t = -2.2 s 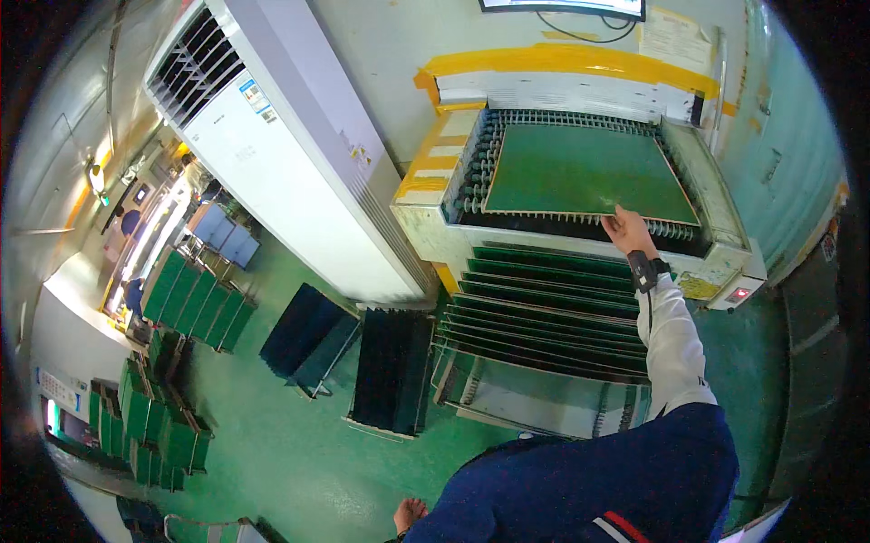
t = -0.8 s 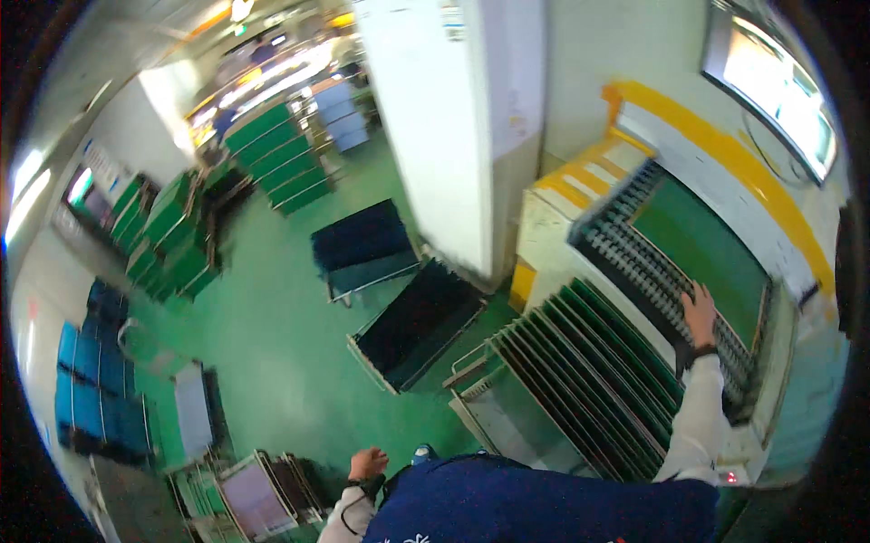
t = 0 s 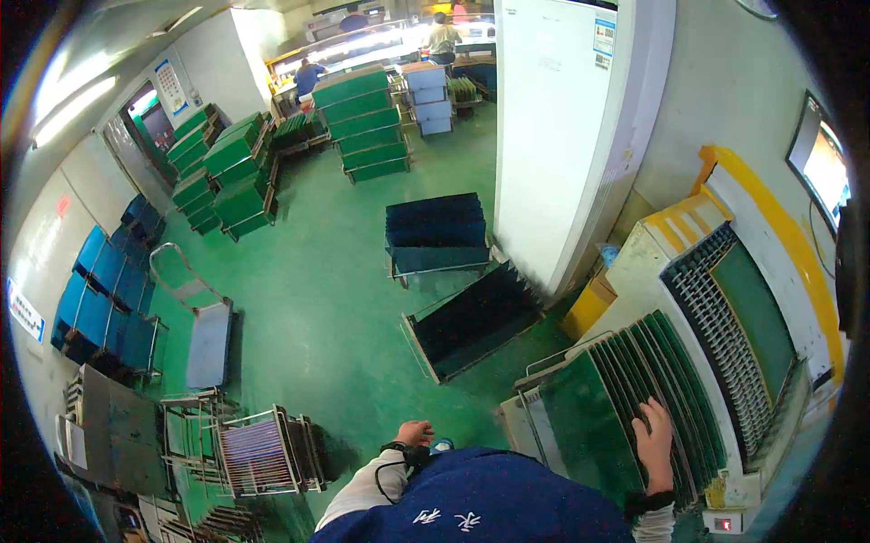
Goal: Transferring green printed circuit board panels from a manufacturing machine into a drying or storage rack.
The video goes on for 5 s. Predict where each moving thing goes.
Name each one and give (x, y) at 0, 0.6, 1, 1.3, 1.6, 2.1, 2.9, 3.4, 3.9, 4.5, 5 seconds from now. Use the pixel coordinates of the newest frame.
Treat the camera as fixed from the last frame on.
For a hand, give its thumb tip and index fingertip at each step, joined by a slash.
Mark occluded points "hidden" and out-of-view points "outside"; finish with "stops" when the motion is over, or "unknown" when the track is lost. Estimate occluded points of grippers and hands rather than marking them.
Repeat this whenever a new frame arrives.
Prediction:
left hand: (429, 423)/(429, 426) (408, 427)/(411, 430) (402, 430)/(402, 432) (396, 431)/(397, 435) (395, 433)/(397, 434) (395, 437)/(397, 434) (399, 441)/(403, 438) (400, 427)/(403, 431) stops
right hand: (637, 425)/(646, 408) (610, 449)/(631, 425) (606, 453)/(627, 429) (614, 446)/(628, 432) (616, 442)/(627, 435) (612, 446)/(623, 447) (612, 442)/(628, 432) (601, 470)/(618, 448) (593, 472)/(613, 450) (600, 464)/(629, 440) (600, 466)/(622, 443)

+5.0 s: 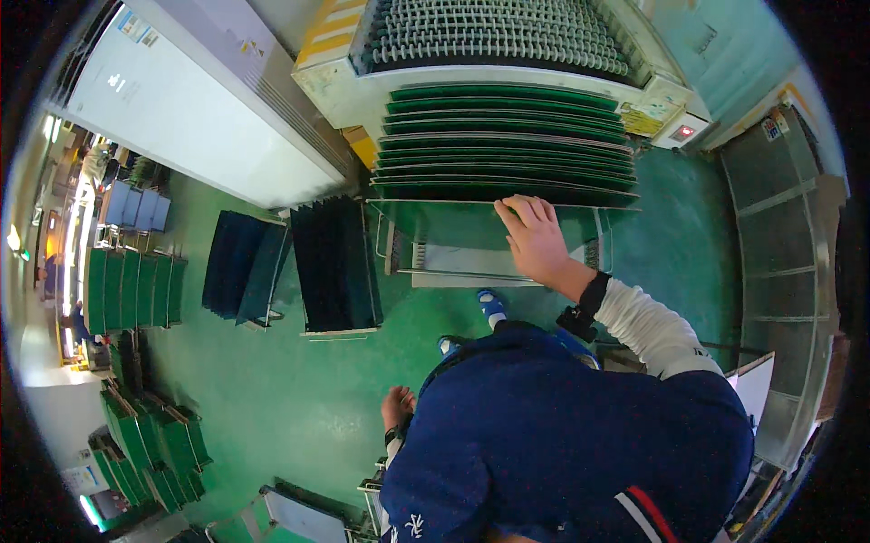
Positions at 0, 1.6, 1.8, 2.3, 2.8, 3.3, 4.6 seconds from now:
green circuit board panel: (489, 225) (480, 211) (493, 144) outside (501, 26) (499, 17) outside
left hand: (395, 390)/(400, 387) (414, 386)/(406, 378) (404, 390)/(403, 385) (402, 370)/(406, 367) (409, 377)/(408, 374) (400, 382)/(408, 380) (404, 386)/(410, 384)
right hand: (514, 237)/(500, 204) (509, 183)/(525, 179) (558, 117)/(585, 113) (728, 28)/(710, 12) (568, 61)/(571, 66) (542, 58)/(536, 63) (479, 180)/(477, 179)

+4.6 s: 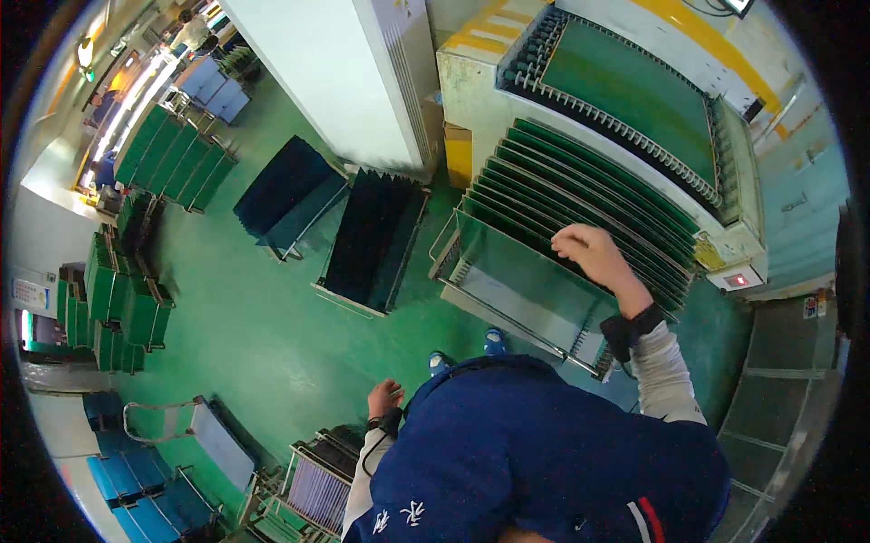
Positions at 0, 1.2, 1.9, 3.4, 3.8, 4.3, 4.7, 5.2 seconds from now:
left hand: (387, 381)/(393, 381) (392, 398)/(394, 397) (390, 391)/(395, 393) (394, 391)/(398, 391) (395, 389)/(399, 390) (397, 390)/(399, 393) (397, 390)/(400, 391) (233, 344)/(241, 342)
right hand: (561, 242)/(558, 240) (564, 275)/(577, 256) (566, 271)/(576, 257) (567, 271)/(580, 253) (567, 269)/(578, 252) (567, 271)/(579, 250) (568, 270)/(581, 249) (565, 271)/(576, 256)

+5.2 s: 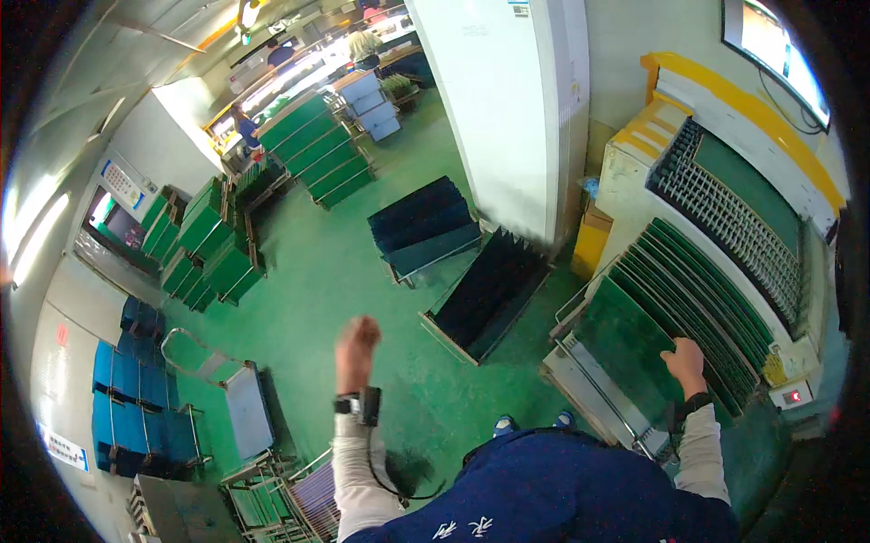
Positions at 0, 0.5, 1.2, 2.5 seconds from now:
green circuit board panel: (627, 346) (649, 343) (758, 238) (743, 256)
left hand: (356, 322)/(364, 324) outside outside unknown
right hand: (664, 357)/(675, 347) (676, 356)/(686, 351) (809, 337)/(804, 323) (737, 300)/(731, 301)

